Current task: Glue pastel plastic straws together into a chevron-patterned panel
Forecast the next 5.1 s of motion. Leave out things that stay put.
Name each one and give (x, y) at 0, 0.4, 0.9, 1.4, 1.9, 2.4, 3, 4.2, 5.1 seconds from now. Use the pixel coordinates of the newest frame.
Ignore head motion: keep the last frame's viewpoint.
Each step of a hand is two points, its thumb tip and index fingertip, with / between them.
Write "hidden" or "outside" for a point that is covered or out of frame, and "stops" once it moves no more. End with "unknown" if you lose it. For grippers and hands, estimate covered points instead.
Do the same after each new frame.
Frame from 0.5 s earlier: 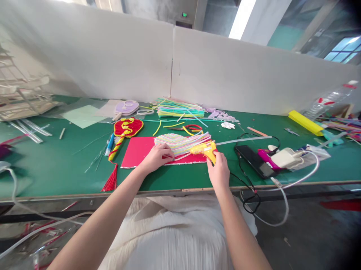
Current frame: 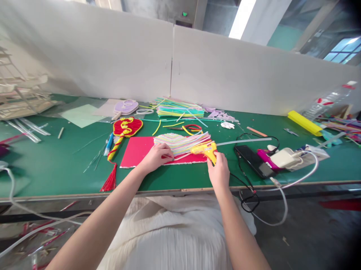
yellow hot glue gun: (207, 149) (208, 150) (208, 150) (209, 150) (211, 150) (212, 150) (213, 150) (215, 151) (219, 139)
right hand: (211, 159)/(211, 154) (211, 159)/(213, 154) (212, 159)/(212, 154) (213, 160)/(214, 154) (214, 160)/(215, 155) (215, 160)/(216, 155) (216, 160)/(217, 156) (217, 160)/(219, 156) (214, 143)/(222, 142)

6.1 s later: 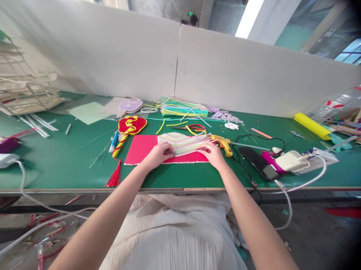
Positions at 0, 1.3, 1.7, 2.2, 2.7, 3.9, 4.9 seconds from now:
right hand: (198, 150)/(198, 149) (200, 148)/(200, 146) (199, 149)/(199, 144) (194, 152)/(192, 149) (192, 153)/(190, 149) (190, 153)/(187, 149) (183, 155)/(179, 151)

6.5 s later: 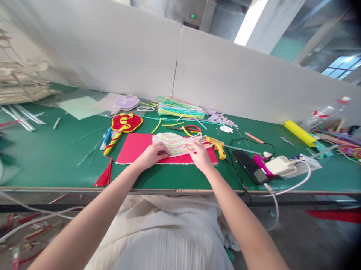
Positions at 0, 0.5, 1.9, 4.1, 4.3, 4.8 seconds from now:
yellow hot glue gun: (218, 145) (218, 145) (220, 141) hidden (195, 134) (198, 133)
pastel chevron straw panel: (178, 144) (179, 144) (179, 145) (168, 123) (168, 122) (170, 130)
left hand: (169, 154)/(170, 155) (169, 154)/(170, 155) (153, 140)/(153, 139) (156, 124)/(153, 123) (157, 128)/(155, 127) (164, 137)/(162, 134)
right hand: (187, 148)/(182, 145) (194, 152)/(193, 146) (222, 145)/(224, 148) unknown

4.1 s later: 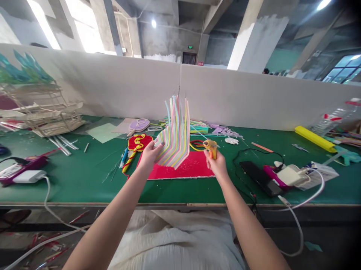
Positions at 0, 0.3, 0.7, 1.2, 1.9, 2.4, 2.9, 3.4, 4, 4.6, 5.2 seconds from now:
yellow hot glue gun: hidden (199, 149) (202, 148) (199, 149) (203, 152) (205, 153) (206, 153) (207, 152) (212, 153) stops
pastel chevron straw panel: (175, 141) (175, 140) (177, 148) (172, 159) (173, 159) (172, 161) (172, 161) (171, 160) stops
left hand: (165, 143)/(163, 142) (167, 146)/(165, 145) (172, 154)/(171, 151) (167, 158)/(163, 156) (179, 155)/(183, 157) (182, 157)/(185, 160) (181, 157)/(184, 159) (179, 158)/(183, 157) (180, 158)/(185, 154) (177, 149)/(179, 151) (175, 149)/(178, 152)

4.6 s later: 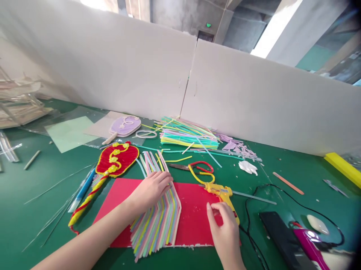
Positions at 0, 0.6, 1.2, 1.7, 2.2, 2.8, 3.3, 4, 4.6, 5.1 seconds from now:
pastel chevron straw panel: (157, 208) (158, 210) (158, 212) (159, 216) (159, 216) (159, 205) (158, 206) (159, 207) (159, 208) (160, 216)
left hand: (171, 185)/(174, 184) (168, 184)/(172, 185) (167, 182)/(167, 184) (198, 165)/(198, 169) (163, 201)/(165, 207) (167, 217)/(175, 207) (169, 214)/(176, 203) (169, 206)/(173, 190) (167, 203)/(172, 186) (175, 193)/(182, 184)
right hand: (209, 208)/(210, 213) (206, 208)/(206, 212) (200, 209)/(199, 214) (200, 208)/(198, 212) (198, 210)/(197, 216) (184, 217)/(183, 210) (181, 217)/(180, 205) (181, 217)/(180, 207) (178, 213)/(187, 202) (178, 214)/(193, 190)

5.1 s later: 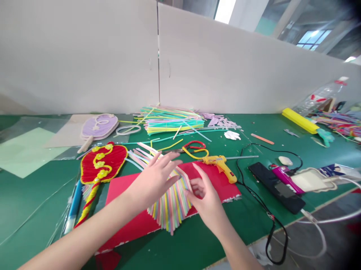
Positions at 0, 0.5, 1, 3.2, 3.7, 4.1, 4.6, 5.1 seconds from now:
pastel chevron straw panel: (170, 195) (179, 171) (178, 175) stops
left hand: (178, 172)/(182, 163) (174, 158)/(175, 152) (174, 164)/(176, 166) (176, 163)/(184, 159) stops
right hand: (186, 189)/(193, 166) (193, 177)/(203, 149) (191, 175)/(190, 163) (216, 172)/(220, 161) (217, 171)/(219, 161) (218, 172)/(220, 161) (219, 172)/(221, 161) (223, 174)/(225, 164)

